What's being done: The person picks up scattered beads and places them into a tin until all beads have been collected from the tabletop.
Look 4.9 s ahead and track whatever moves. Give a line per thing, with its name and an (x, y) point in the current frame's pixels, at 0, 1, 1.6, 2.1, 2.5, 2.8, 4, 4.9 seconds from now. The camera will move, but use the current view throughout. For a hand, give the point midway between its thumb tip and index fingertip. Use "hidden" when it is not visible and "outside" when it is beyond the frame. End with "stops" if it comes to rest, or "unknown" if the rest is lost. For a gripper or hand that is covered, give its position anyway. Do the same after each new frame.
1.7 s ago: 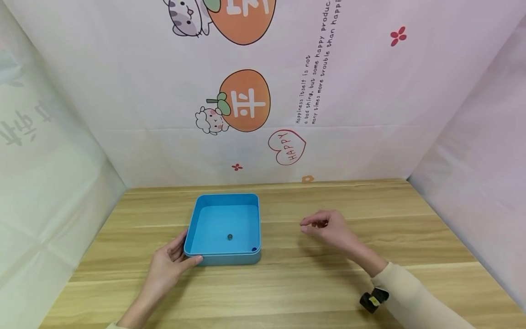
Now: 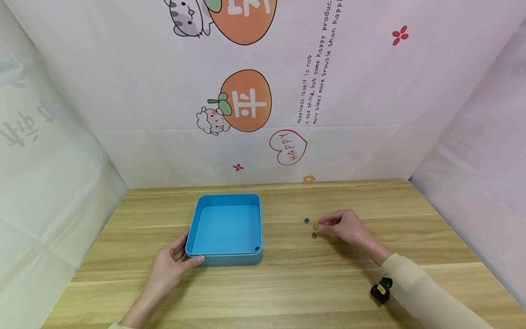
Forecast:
yellow-green glass bead: (316, 228) (315, 227) (315, 228) (316, 227) (317, 222) (314, 221) (299, 206) (283, 200)
right hand: (324, 227) (320, 226) (321, 227) (321, 227) (322, 223) (321, 221) (305, 207) (288, 201)

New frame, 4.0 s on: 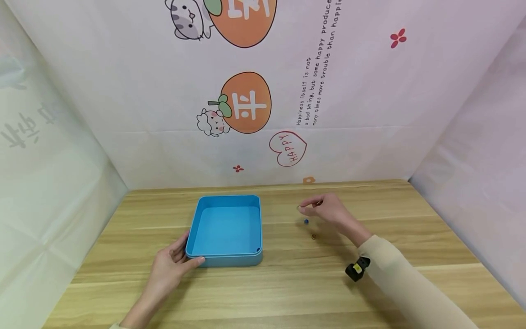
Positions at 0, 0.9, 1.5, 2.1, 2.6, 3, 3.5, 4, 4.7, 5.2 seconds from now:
yellow-green glass bead: (298, 207) (282, 201) (263, 201) (247, 203) (238, 204) (231, 208) (223, 212) (219, 216) (228, 232) (228, 232)
right hand: (305, 208) (288, 202) (270, 203) (254, 204) (245, 204) (238, 207) (231, 212) (227, 215) (245, 202) (289, 211)

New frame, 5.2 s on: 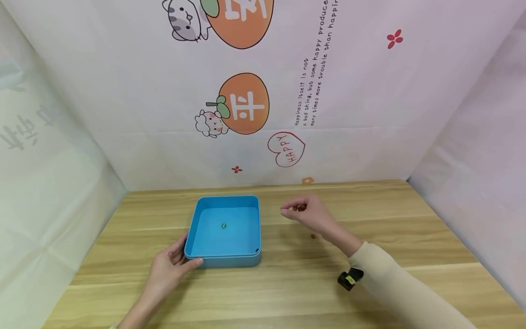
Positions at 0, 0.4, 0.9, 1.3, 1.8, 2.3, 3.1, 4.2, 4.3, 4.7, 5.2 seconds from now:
amber glass bead: (313, 236) (313, 236) (313, 236) (313, 236) (313, 236) (313, 236) (312, 237) (310, 237) (310, 236) (307, 228) (301, 219)
right hand: (287, 211) (304, 220) (315, 225) (321, 228) (323, 234) (320, 238) (318, 238) (315, 237) (315, 235) (312, 229) (307, 220)

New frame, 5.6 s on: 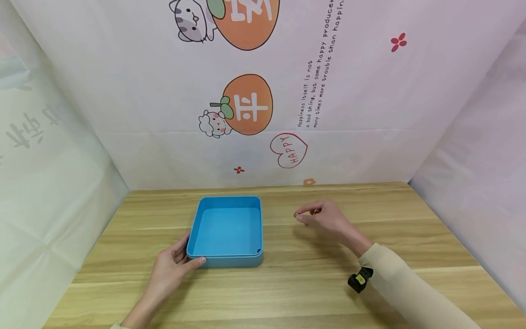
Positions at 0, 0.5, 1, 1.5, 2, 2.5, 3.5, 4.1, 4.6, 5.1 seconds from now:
amber glass bead: (295, 215) (281, 207) (262, 202) (248, 202) (235, 205) (227, 208) (223, 237) stops
right hand: (301, 216) (288, 210) (268, 205) (254, 205) (243, 206) (235, 208) (232, 207) (273, 208) (296, 214) (308, 220)

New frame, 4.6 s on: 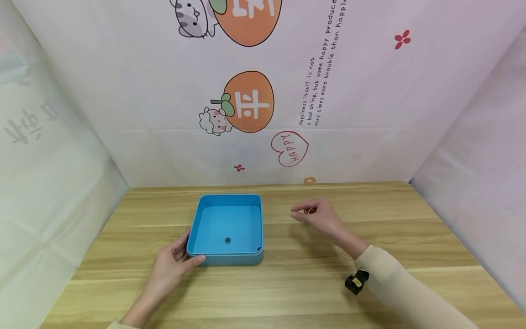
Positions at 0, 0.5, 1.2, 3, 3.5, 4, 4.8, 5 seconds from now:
blue glass bead: hidden hidden (307, 222) (307, 222) (308, 221) (309, 219) (305, 214) (303, 210)
right hand: (297, 213) (309, 218) (313, 220) (314, 224) (313, 224) (315, 220) (311, 215) (308, 211)

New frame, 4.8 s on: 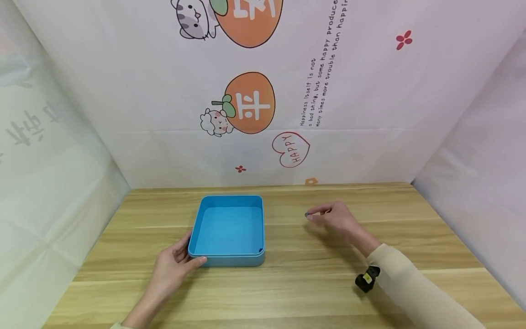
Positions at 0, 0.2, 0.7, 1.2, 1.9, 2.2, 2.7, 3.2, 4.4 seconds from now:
blue glass bead: (307, 215) (304, 211) (294, 204) (282, 200) (265, 198) (259, 198) (248, 199) (237, 205) (224, 213)
right hand: (312, 216) (310, 212) (299, 206) (288, 203) (272, 200) (265, 200) (253, 202) (242, 207) (230, 214)

